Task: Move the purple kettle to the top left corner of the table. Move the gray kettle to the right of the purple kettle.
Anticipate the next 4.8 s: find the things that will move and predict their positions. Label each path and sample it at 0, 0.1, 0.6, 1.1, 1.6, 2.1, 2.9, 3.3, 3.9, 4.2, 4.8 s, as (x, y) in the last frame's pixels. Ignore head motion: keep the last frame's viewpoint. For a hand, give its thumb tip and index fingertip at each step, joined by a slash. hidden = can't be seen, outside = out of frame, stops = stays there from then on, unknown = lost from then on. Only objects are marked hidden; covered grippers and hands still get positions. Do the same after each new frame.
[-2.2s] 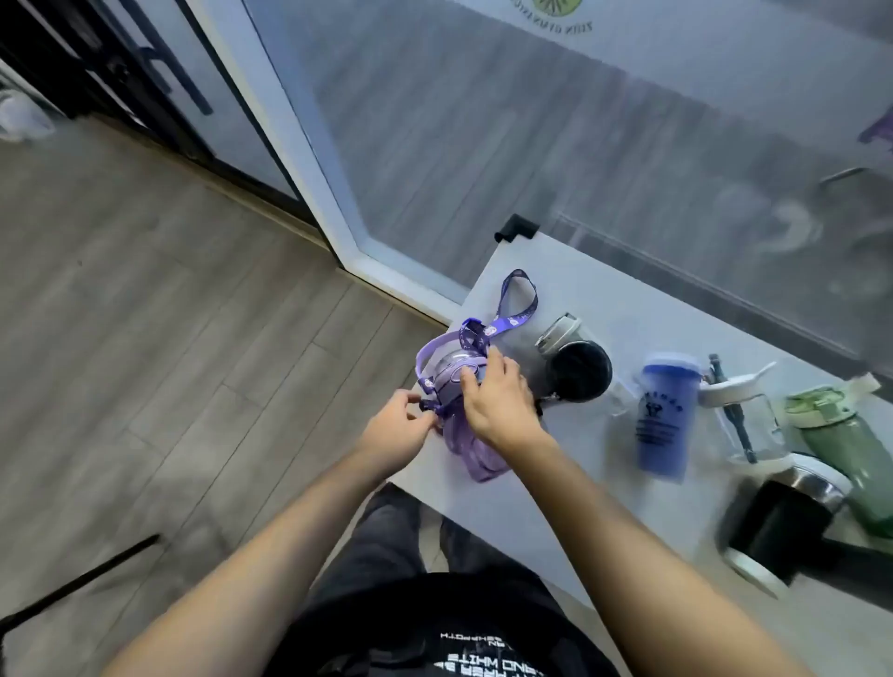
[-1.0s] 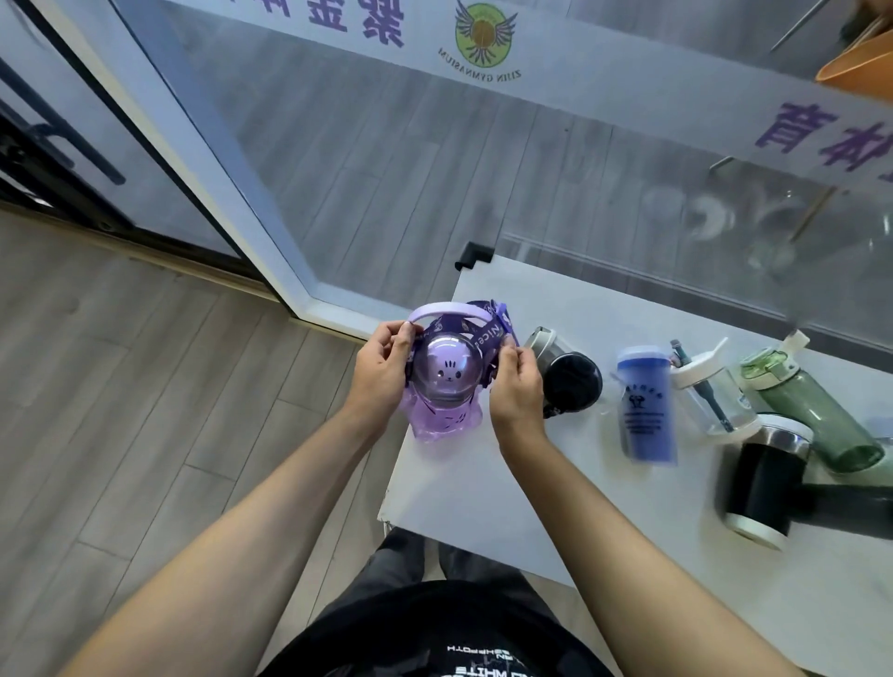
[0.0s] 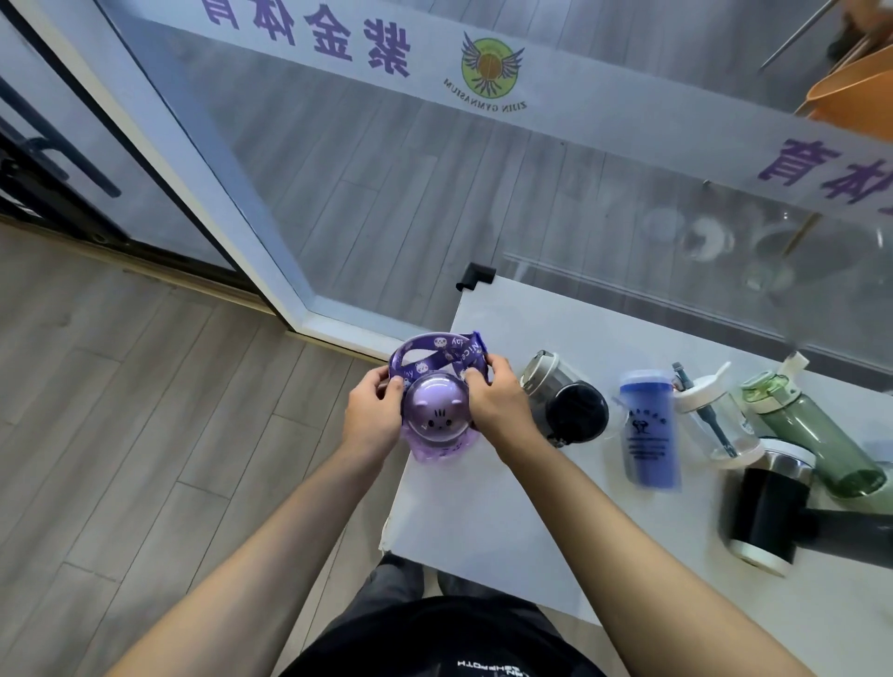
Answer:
purple bottle with strap: (437, 409) (441, 391) (507, 310) (514, 303) (521, 289) stops
clear bottle with gray-beige lid and sleeve: (548, 377) (548, 377) (548, 377) (548, 377) (548, 377) (548, 377) (548, 377) (548, 377) (555, 371) (540, 367) (634, 329)
black bottle with wrist strap: (572, 415) (572, 415) (572, 415) (572, 415) (572, 415) (572, 415) (572, 415) (572, 415) (574, 415) (574, 414) (585, 402)
left hand: (398, 379)/(404, 374) (405, 359)/(412, 355) (479, 275)/(485, 274) (502, 290)/(491, 269) (515, 279)/(504, 254) (523, 273)/(505, 254) (550, 368)/(553, 341) (583, 438)/(580, 393) (593, 445)/(589, 394) (593, 444)/(590, 393) (600, 434)/(599, 381)
right hand: (471, 371)/(469, 365) (476, 355)/(472, 347) (556, 296)/(536, 288) (554, 299)/(555, 278) (562, 282)/(562, 261) (567, 278)/(565, 261) (641, 372)/(650, 340) (632, 423)/(636, 393) (563, 378)/(569, 344) (543, 380)/(547, 352) (624, 356)/(647, 304)

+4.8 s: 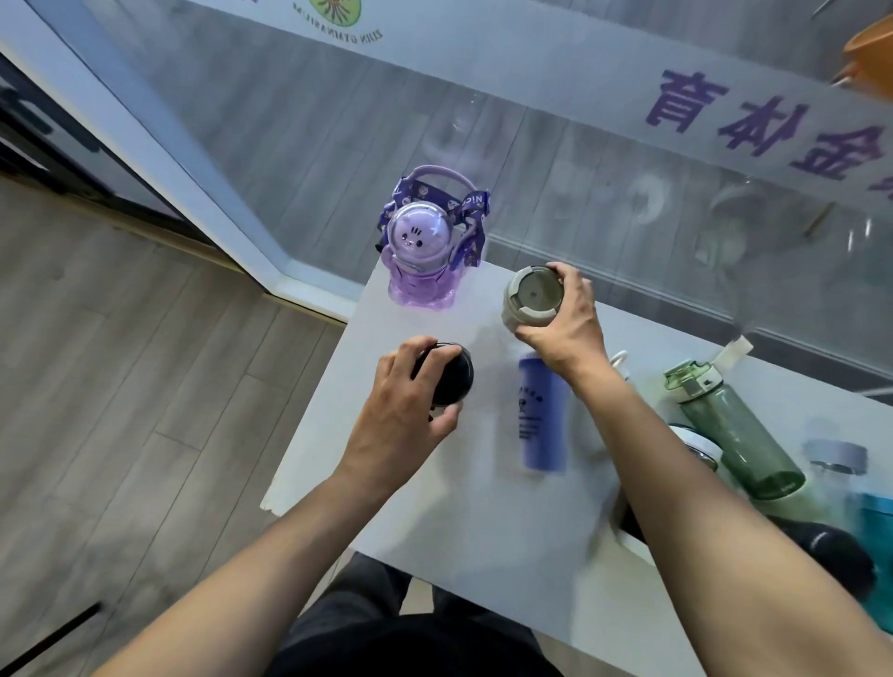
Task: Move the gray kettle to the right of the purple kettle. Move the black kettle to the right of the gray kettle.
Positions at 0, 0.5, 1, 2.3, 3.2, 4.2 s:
clear bottle with gray-beige lid and sleeve: (532, 300) (526, 272) stops
black bottle with wrist strap: (445, 374) (442, 377) (439, 378) (674, 379) (642, 306) (656, 303)
green bottle: (734, 430) (734, 430) (734, 430) (734, 430) (734, 430) (716, 430)
left hand: (452, 408)/(453, 352) (449, 410)/(448, 354) (444, 411)/(445, 356) (529, 435)/(540, 385) (530, 439)/(538, 394) (646, 345)/(675, 291)
right hand: (514, 329)/(547, 272) (511, 297)/(543, 245) (509, 294)/(548, 244) (634, 389)/(707, 354) (616, 323)/(654, 284) (724, 373)/(748, 345)

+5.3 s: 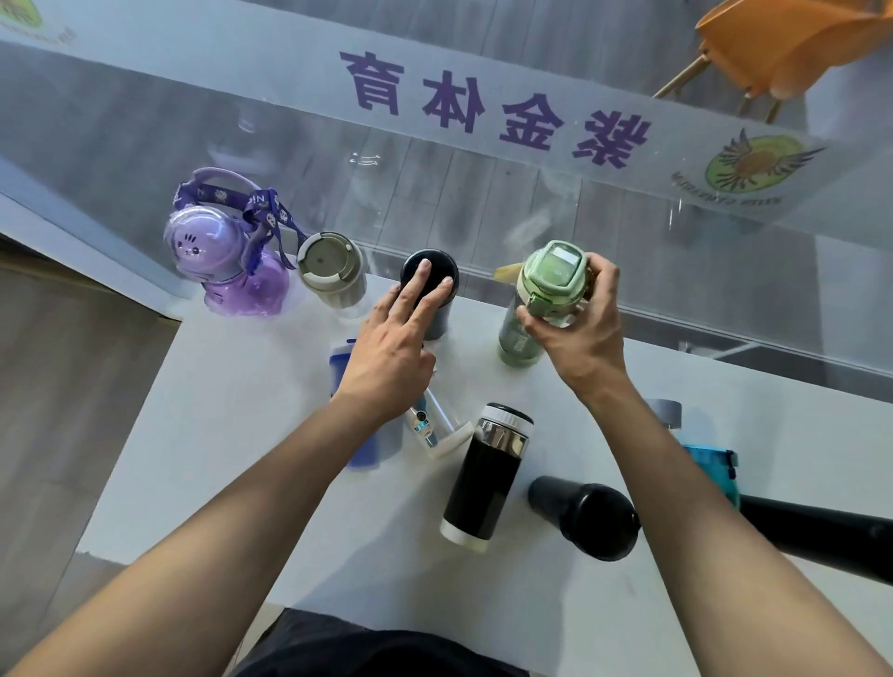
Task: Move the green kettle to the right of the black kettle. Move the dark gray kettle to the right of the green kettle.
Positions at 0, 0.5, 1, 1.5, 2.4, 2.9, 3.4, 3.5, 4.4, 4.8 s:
dark gray bottle with black lid: (586, 515) (586, 515) (586, 515) (586, 515) (586, 515) (575, 509) (616, 397) (614, 375) (625, 340) (625, 340)
left hand: (415, 354)/(444, 279) (415, 356)/(444, 279) (419, 346)/(443, 281) (405, 375)/(430, 326) (429, 326)/(453, 268) (475, 454)/(497, 420) (504, 475)/(516, 442) (507, 484)/(516, 451) (524, 484)/(536, 450) (582, 509)/(599, 476)
right hand: (517, 314)/(572, 265) (514, 327)/(561, 274) (516, 324)/(569, 283) (561, 370)/(599, 334) (568, 492)/(619, 457) (557, 537)/(611, 485) (609, 416)/(649, 368) (609, 392)/(643, 346) (657, 392)/(704, 346) (689, 496)/(724, 463)

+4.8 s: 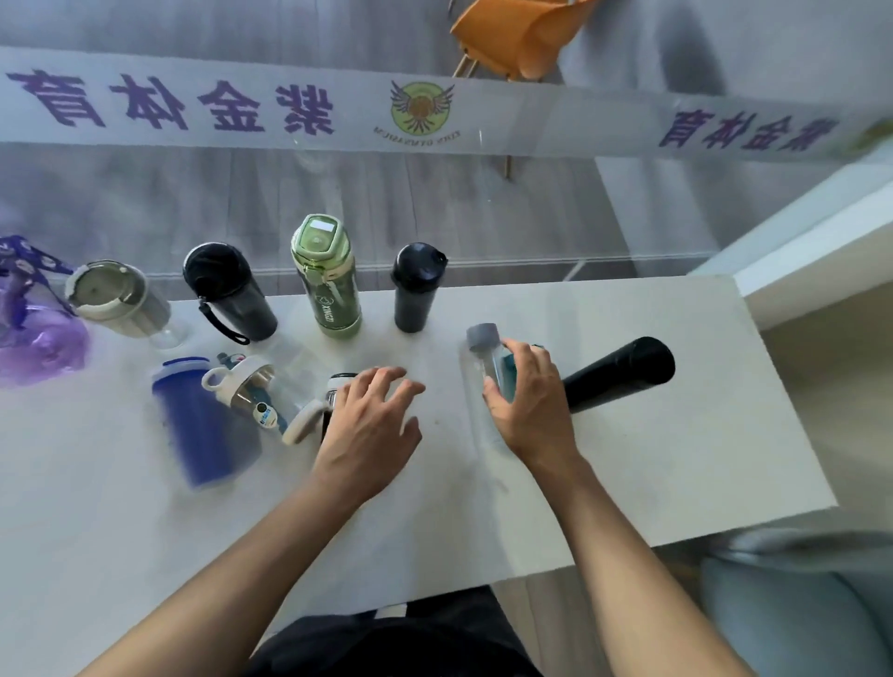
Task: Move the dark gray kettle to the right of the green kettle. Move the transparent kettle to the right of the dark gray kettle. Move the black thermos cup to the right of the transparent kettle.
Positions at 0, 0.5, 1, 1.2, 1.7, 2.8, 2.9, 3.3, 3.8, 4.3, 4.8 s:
transparent bottle with gray cap: (486, 360) (486, 360) (509, 373) (503, 348) (510, 273) (491, 280) stops
tall black thermos: (619, 373) (619, 373) (619, 373) (619, 373) (619, 373) (619, 373) (607, 375) (611, 354) (563, 286) (558, 283) (560, 280)
left hand: (409, 424)/(415, 393) (437, 409)/(435, 379) (455, 419)/(447, 395) (453, 408)/(445, 384) (449, 403)/(443, 378) (520, 319)/(524, 274) (528, 301)/(535, 250) (517, 311)/(517, 261) (506, 319)/(518, 262) stops
right hand: (490, 382)/(508, 348) (493, 363)/(500, 336) (472, 332)/(494, 319) (472, 304)/(490, 288) (493, 274)/(511, 241) (610, 345)/(633, 302) (611, 376)/(636, 325) (618, 357)/(648, 319) (570, 289)/(588, 247) (564, 287)/(586, 238) (568, 299)/(604, 239)

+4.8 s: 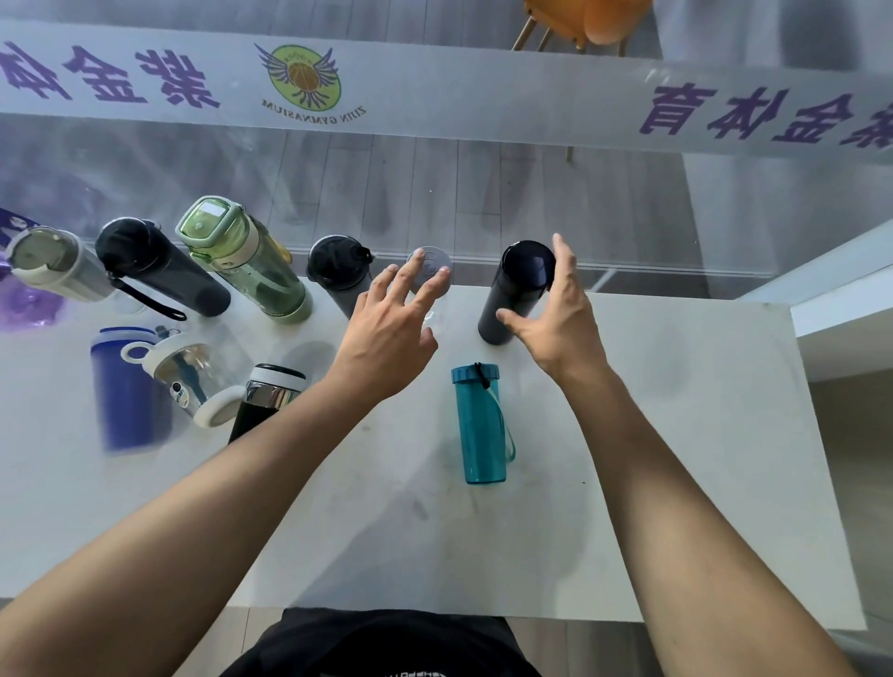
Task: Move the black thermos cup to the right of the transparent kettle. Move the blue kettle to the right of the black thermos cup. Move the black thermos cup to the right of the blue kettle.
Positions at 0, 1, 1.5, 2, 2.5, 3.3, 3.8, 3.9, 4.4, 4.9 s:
teal blue bottle: (481, 423) (508, 414) (581, 324) (584, 310) stops
black thermos with silver and white trim: (265, 402) (265, 402) (265, 402) (265, 402) (265, 402) (265, 402) (259, 434) (269, 440) (327, 481) (359, 489)
clear bottle with white lid and straw: (193, 378) (193, 378) (193, 378) (193, 378) (193, 378) (193, 378) (197, 393) (202, 401) (222, 443) (249, 429)
left hand: (424, 330)/(438, 267) (411, 425)/(421, 381) (443, 413)/(453, 371) (443, 412)/(452, 370) (390, 426)/(397, 387) (146, 396)/(146, 353) (171, 381)/(166, 349) (175, 386)/(170, 357) (238, 416)/(199, 401) (264, 438)/(229, 366)
right hand: (503, 317)/(560, 249) (492, 379)/(532, 345) (572, 338)/(611, 292) (580, 322)/(616, 274) (554, 350)/(578, 315) (246, 425)/(275, 390) (248, 392)/(302, 372) (254, 397)/(307, 375) (303, 454)/(362, 411) (345, 480)/(407, 434)

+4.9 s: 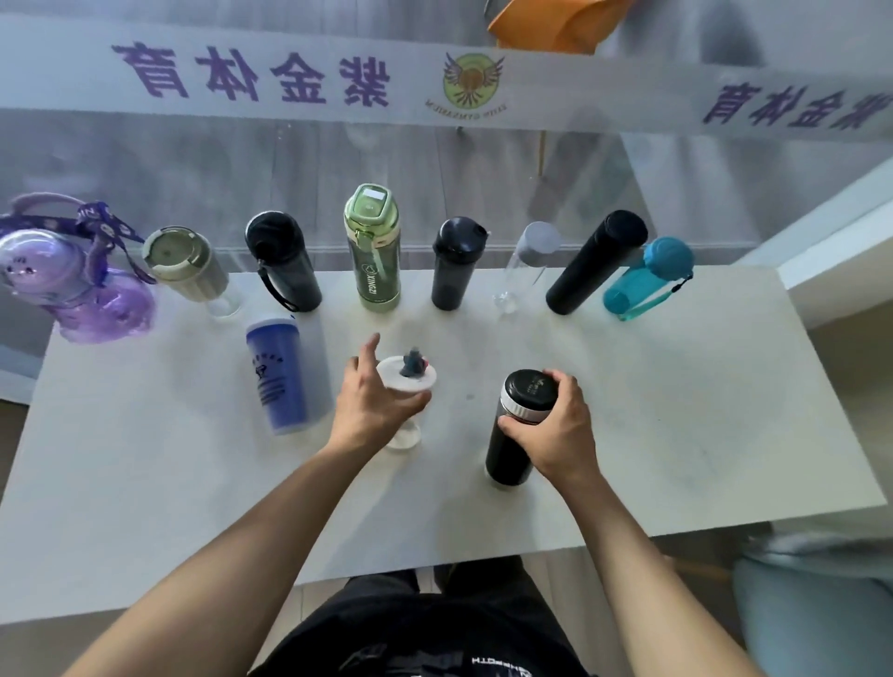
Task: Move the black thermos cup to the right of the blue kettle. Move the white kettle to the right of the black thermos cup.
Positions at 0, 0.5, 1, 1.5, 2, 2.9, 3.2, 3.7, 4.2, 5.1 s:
black thermos with silver and white trim: (519, 426) (591, 368) (740, 344) (766, 280) (756, 266) (808, 255) (808, 255) (808, 255) (788, 246) (789, 267)
clear bottle with white lid and straw: (405, 391) (488, 378) (641, 372) (694, 357) (707, 346) (812, 323) (842, 313) (795, 278) (796, 268) (851, 279)
left hand: (429, 392)/(379, 337) (515, 390)/(466, 350) (653, 393)/(597, 350) (696, 382)/(643, 336) (706, 371)/(651, 328) (801, 356)/(769, 298) (816, 329)/(799, 288) (742, 282)/(757, 234) (737, 275)/(751, 234) (687, 367)/(682, 333)
right hand: (502, 421)/(546, 377) (574, 383)/(609, 331) (709, 362)/(735, 314) (736, 293)/(758, 249) (723, 284)/(741, 237) (766, 363)/(768, 313) (773, 346)/(791, 305) (757, 303)/(782, 270) (756, 292)/(783, 261) (716, 345)/(714, 311)

